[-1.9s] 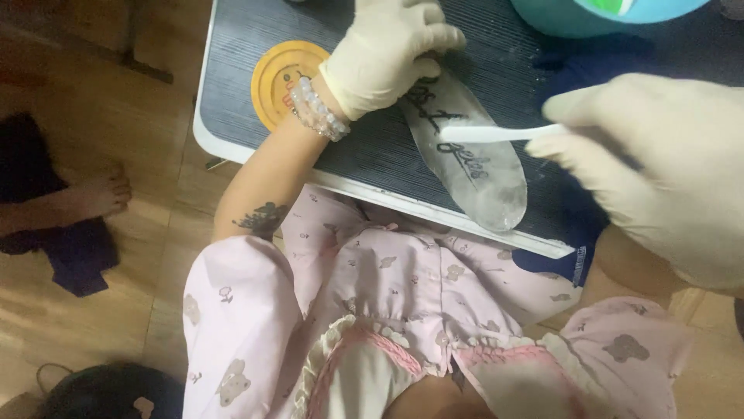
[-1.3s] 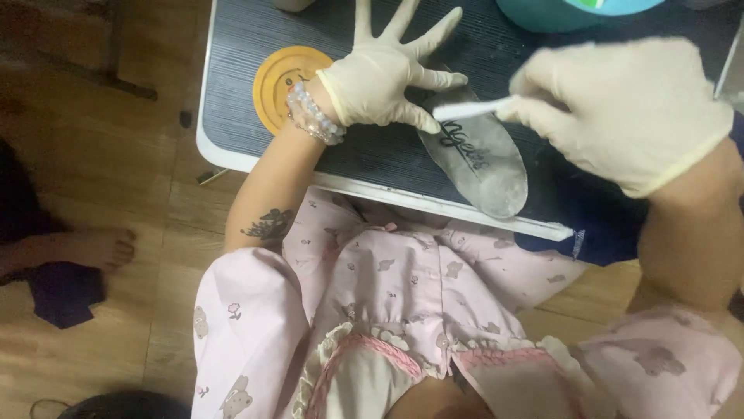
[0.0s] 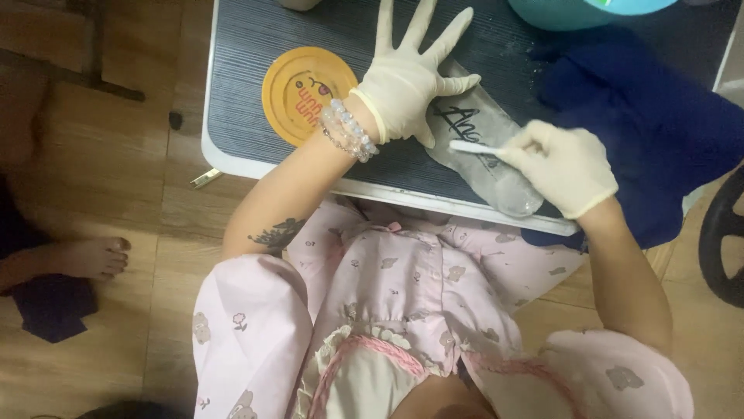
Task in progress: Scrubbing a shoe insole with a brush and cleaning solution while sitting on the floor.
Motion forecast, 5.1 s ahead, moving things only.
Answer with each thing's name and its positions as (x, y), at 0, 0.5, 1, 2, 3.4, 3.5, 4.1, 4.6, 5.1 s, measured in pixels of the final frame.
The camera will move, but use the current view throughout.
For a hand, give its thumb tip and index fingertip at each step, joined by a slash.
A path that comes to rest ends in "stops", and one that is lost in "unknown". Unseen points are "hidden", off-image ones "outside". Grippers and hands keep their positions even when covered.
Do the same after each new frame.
white toothbrush: (494, 151) (491, 155) (485, 162) (482, 168) (499, 199) (504, 200) (551, 226) (539, 192) (522, 179)
left hand: (414, 136)/(477, 72) (418, 137)/(481, 72) (420, 135)/(479, 69) (414, 139)/(475, 73) (424, 154)/(480, 94) (435, 150)/(483, 86) (413, 97)/(410, 101) (438, 166)/(447, 151) (463, 158)/(513, 117)
right hand: (504, 154)/(514, 155) (499, 157)/(511, 159) (492, 164)/(504, 164) (493, 172)/(506, 174) (513, 204)/(524, 210) (516, 206)/(528, 212) (550, 240)/(555, 229) (539, 211)/(545, 190) (531, 181)/(536, 178)

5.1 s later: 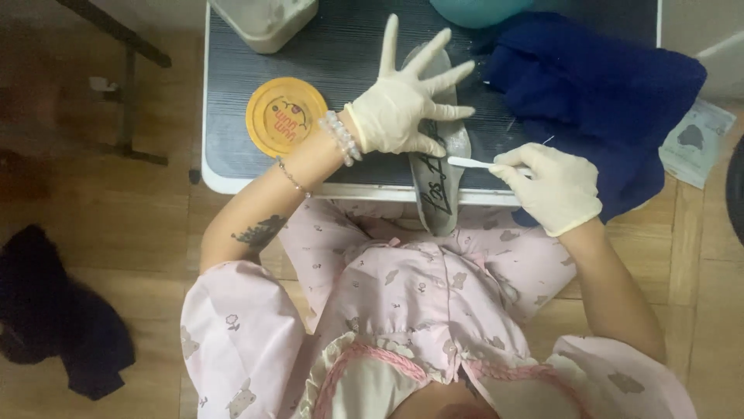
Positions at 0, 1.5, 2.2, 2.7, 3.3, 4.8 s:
white toothbrush: (491, 166) (470, 108) (473, 114) (469, 106) (521, 144) (490, 202)
left hand: (434, 158)/(470, 112) (425, 157)/(448, 64) (423, 160)/(446, 65) (421, 158)/(447, 65) (399, 154)/(441, 63) (411, 147)/(431, 58)
right hand: (499, 167)/(503, 163) (476, 107)/(490, 111) (481, 112)/(497, 118) (476, 103)/(494, 111) (531, 147)/(539, 149) (500, 207)/(505, 210)

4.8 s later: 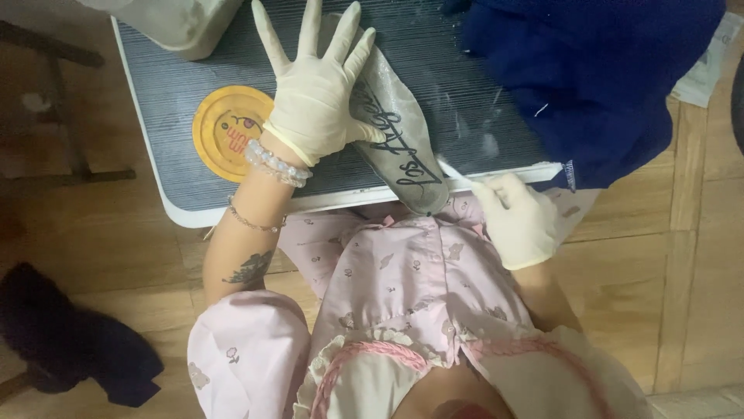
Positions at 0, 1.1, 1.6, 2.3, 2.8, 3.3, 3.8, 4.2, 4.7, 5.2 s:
white toothbrush: (468, 183) (440, 107) (424, 79) (402, 75) (410, 89) (414, 82) (405, 78) (414, 86) (406, 90) (420, 135)
left hand: (371, 136)/(373, 28) (371, 135)/(364, 26) (369, 136)/(364, 28) (364, 131)/(356, 25) (367, 133)/(362, 25) (351, 137)/(353, 25) (349, 140)/(352, 22) (349, 139)/(350, 24) (347, 141)/(352, 25) (350, 138)/(357, 34)
right hand: (479, 188)/(486, 189) (446, 108)/(467, 109) (428, 77)/(455, 85) (407, 74)/(437, 81) (415, 86)/(443, 85) (418, 78)/(447, 79) (408, 76)/(442, 67) (414, 83)/(449, 76) (409, 87)/(445, 79) (429, 132)/(451, 131)

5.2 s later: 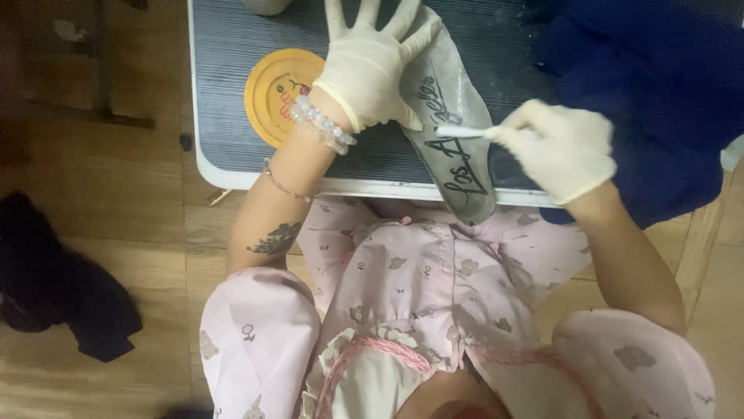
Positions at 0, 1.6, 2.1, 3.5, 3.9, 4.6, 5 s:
gray shoe insole with Los Angeles lettering: (448, 118) (451, 99) (451, 104) (444, 109) stops
white toothbrush: (482, 133) hidden hidden hidden outside outside outside
left hand: (406, 125)/(438, 20) (418, 102)/outside (412, 109)/outside (405, 112)/(426, 0) stops
right hand: (493, 130)/(516, 133) outside outside outside outside outside outside

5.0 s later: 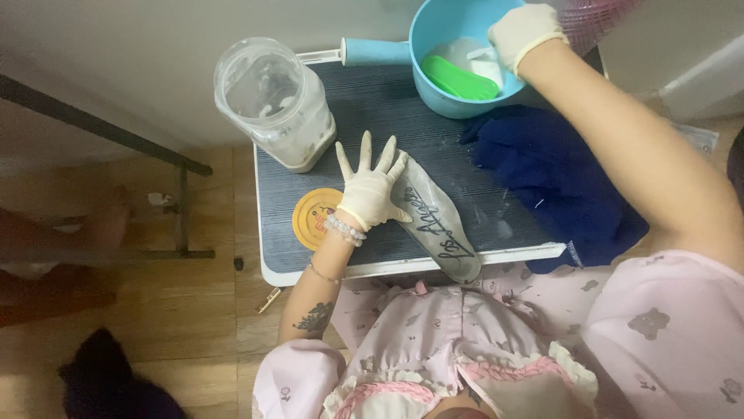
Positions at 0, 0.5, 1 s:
right hand: (507, 37)/(511, 38) (482, 59)/(478, 47) (487, 34)/(511, 43)

